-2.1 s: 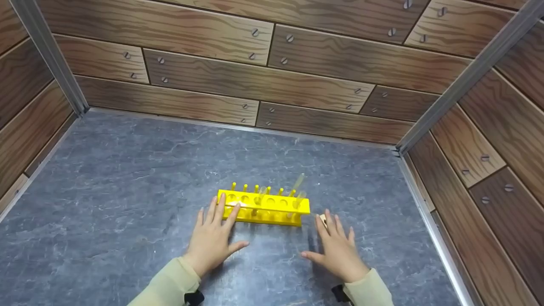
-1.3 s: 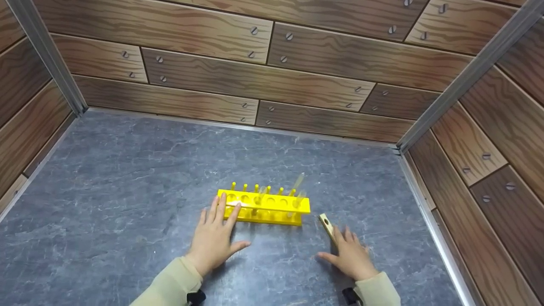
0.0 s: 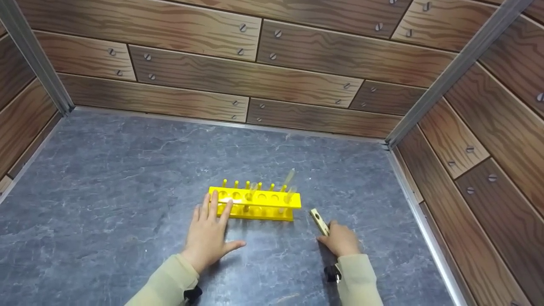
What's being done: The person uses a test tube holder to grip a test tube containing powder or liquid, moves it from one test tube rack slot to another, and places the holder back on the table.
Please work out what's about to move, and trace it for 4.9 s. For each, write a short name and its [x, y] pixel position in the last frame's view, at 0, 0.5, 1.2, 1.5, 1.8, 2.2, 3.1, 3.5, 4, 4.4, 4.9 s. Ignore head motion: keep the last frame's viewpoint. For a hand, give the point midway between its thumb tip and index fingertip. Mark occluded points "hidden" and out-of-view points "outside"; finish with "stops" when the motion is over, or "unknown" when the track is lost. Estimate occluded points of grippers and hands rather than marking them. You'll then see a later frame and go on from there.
wooden test tube clamp: [323, 225] [322, 225] [322, 224] [322, 225] [323, 224] [328, 225] [328, 224] [332, 219] [330, 218] stops
right hand: [330, 237] [330, 236] [332, 240] [333, 241] [334, 240] [338, 241] [339, 231] [339, 226] [337, 222] [333, 225] [336, 221]

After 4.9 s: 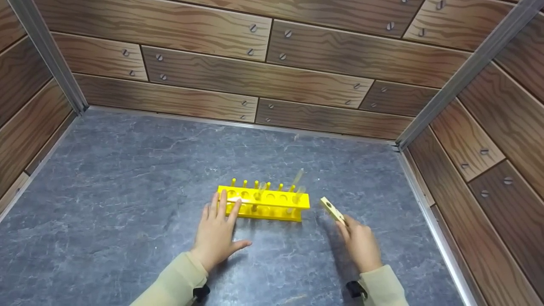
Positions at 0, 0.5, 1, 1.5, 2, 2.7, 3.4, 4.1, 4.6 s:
wooden test tube clamp: [338, 216] [339, 215] [338, 212] [336, 207] [334, 206] [331, 201] stops
right hand: [344, 222] [345, 222] [344, 218] [341, 215] [340, 214] [337, 212] stops

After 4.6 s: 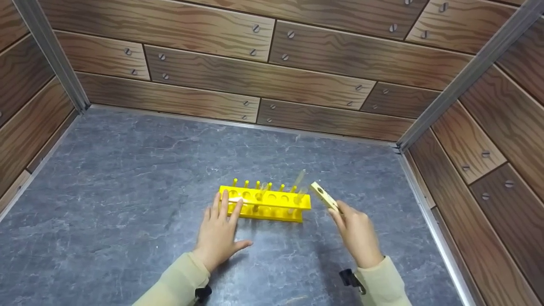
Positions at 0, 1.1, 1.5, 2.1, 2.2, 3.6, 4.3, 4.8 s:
wooden test tube clamp: [331, 201] [328, 200] [327, 200] [324, 200] [323, 200] [311, 200] [304, 199] [301, 198]
right hand: [337, 213] [334, 211] [333, 212] [331, 211] [329, 211] [318, 211] [313, 209] [309, 206]

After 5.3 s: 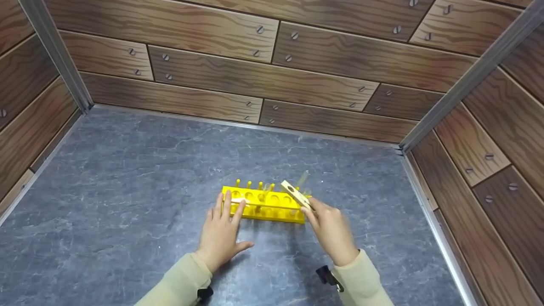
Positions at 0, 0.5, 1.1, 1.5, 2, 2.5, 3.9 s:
wooden test tube clamp: [301, 199] [298, 199] [296, 199] [295, 199] [293, 199] [293, 197] [282, 193]
right hand: [309, 207] [308, 208] [305, 206] [305, 207] [303, 208] [302, 207] [292, 206]

